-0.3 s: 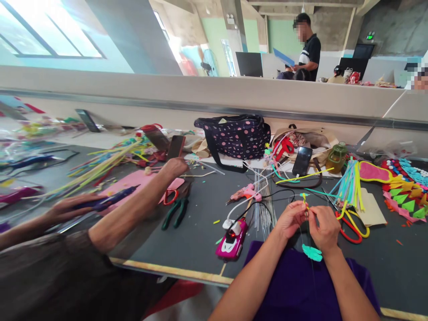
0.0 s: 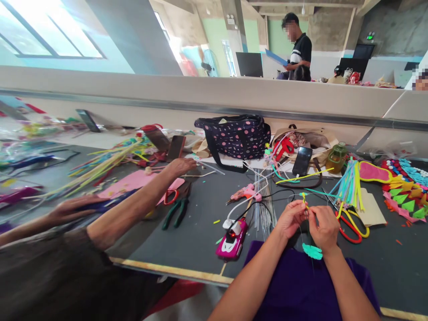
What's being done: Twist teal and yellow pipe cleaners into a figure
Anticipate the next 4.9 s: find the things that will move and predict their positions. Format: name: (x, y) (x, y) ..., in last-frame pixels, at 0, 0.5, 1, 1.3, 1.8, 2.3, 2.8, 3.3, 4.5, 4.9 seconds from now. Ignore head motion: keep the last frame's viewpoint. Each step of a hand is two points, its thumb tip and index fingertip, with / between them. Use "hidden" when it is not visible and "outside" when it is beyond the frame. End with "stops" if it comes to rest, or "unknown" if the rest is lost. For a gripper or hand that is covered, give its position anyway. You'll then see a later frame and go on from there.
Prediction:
teal and yellow pipe cleaner figure: (308, 221) (316, 218) (307, 219) (308, 215) (305, 217) (316, 217) (316, 218) (316, 219) (317, 212) (319, 213)
left hand: (306, 206)/(306, 204) (304, 202)/(296, 196) (308, 203)/(307, 208) (303, 199)/(304, 203) (298, 198)/(299, 202) (308, 203)/(310, 205) (308, 211)/(315, 198) (302, 202)/(308, 192) (292, 190)/(303, 192) (308, 205)/(310, 204)
right hand: (312, 212)/(308, 212) (320, 210)/(318, 209) (311, 213)/(308, 211) (306, 223)/(304, 219) (306, 216)/(305, 208) (310, 212)/(308, 212) (314, 209)/(315, 215) (313, 210)/(314, 215) (318, 208)/(317, 210) (319, 210)/(316, 212)

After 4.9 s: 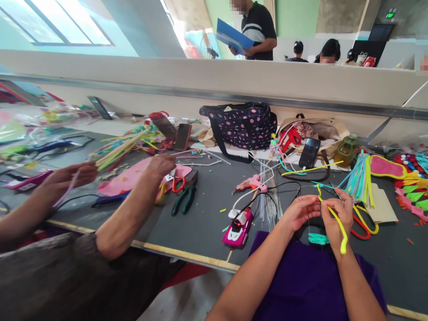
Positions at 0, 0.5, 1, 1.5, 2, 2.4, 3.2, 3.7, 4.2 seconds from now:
teal and yellow pipe cleaner figure: (326, 208) (307, 208) (317, 213) (318, 208) (317, 210) (322, 208) (318, 208) (315, 212) (314, 210)
left hand: (315, 199)/(317, 198) (310, 195)/(311, 195) (318, 204)/(316, 200) (318, 200)/(315, 206) (317, 199)/(319, 205) (326, 195)/(323, 204) (325, 199)/(318, 207) (321, 200)/(315, 208) (319, 197)/(315, 207)
right hand: (327, 204)/(323, 207) (324, 212)/(328, 194) (320, 197)/(318, 198) (322, 189)/(322, 192) (322, 188)/(321, 190) (324, 185)/(321, 187) (320, 187)/(318, 189) (319, 187)/(316, 188) (316, 192)/(315, 186)

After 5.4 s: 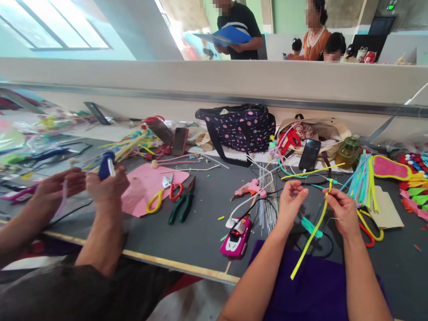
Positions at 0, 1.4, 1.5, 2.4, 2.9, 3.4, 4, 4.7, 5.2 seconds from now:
teal and yellow pipe cleaner figure: (322, 215) (320, 213) (320, 214) (323, 212) (323, 212) (326, 213) (328, 215) (329, 205) (337, 205)
left hand: (309, 191)/(304, 187) (327, 206)/(324, 209) (327, 206)/(323, 208) (329, 211)/(323, 211) (331, 216)/(326, 213) (327, 214)/(330, 213) (328, 218)/(334, 215) (323, 206)/(326, 204) (317, 212)/(318, 210)
right hand: (326, 196)/(325, 191) (333, 193)/(330, 188) (335, 191)/(332, 188) (333, 196)/(330, 198) (336, 196)/(333, 200) (338, 197)/(336, 201) (340, 197)/(338, 201) (345, 197)/(343, 202) (360, 198)/(358, 202)

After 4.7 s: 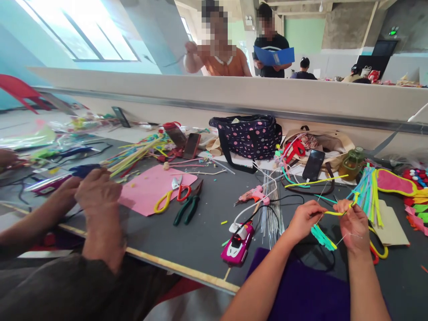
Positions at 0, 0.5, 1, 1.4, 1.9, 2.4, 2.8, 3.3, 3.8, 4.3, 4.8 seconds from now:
teal and yellow pipe cleaner figure: (332, 216) (340, 216) (331, 227) (319, 225) (315, 224) (326, 234) (320, 227) (317, 223) (322, 222) (319, 220) (314, 222)
left hand: (326, 216)/(329, 214) (319, 222)/(321, 220) (317, 214)/(322, 217) (321, 212)/(323, 216) (320, 217)/(323, 215) (326, 219)/(323, 218) (323, 215)/(320, 211) (318, 211)/(319, 198) (318, 211)/(319, 196) (315, 204)/(317, 197) (311, 203)/(310, 201)
right hand: (348, 208)/(345, 212) (362, 209)/(360, 213) (348, 207)/(346, 213) (323, 208)/(320, 202) (321, 210)/(319, 204) (328, 204)/(326, 207) (343, 201)/(341, 200) (319, 212)/(318, 208) (321, 210)/(319, 208) (316, 212)/(316, 213) (315, 214)/(314, 218)

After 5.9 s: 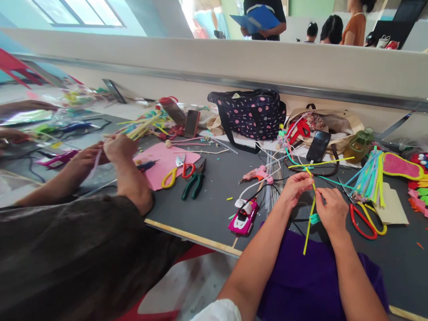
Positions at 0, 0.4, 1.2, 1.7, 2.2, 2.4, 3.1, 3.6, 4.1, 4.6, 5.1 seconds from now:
teal and yellow pipe cleaner figure: (314, 199) (311, 199) (309, 199) (309, 199) (306, 189) (307, 186) (310, 180) (319, 176) (321, 179) (312, 179) (315, 181)
left hand: (313, 181)/(311, 177) (315, 181)/(312, 177) (314, 180)/(315, 181) (314, 180)/(315, 181) (299, 170)/(301, 170) (293, 168)/(294, 167) (291, 167)/(290, 166) (298, 170)/(298, 169) (301, 172)/(301, 171) (293, 167)/(293, 169) (302, 171)/(303, 172)
right hand: (319, 192)/(315, 192) (316, 193)/(313, 193) (315, 195)/(314, 191) (314, 196)/(309, 192) (325, 196)/(324, 193) (319, 212)/(313, 207) (310, 199)/(312, 202) (318, 190)/(318, 188) (314, 191)/(313, 187) (303, 200)/(298, 196) (307, 201)/(303, 199)

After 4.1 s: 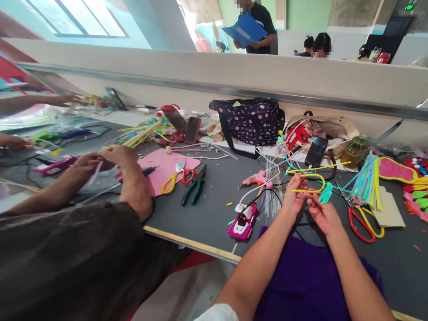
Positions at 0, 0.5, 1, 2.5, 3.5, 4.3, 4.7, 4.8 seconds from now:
teal and yellow pipe cleaner figure: (319, 183) (310, 183) (314, 185) (313, 193) (318, 211) stops
left hand: (300, 177)/(300, 175) (292, 172)/(293, 173) (301, 176)/(302, 176) (297, 175)/(297, 175) (321, 193)/(322, 195) (324, 196)/(322, 201) stops
right hand: (313, 195)/(312, 191) (302, 204)/(297, 200) (306, 204)/(302, 203) (355, 205)/(350, 205) (331, 189)/(332, 185) (325, 193)/(324, 193) stops

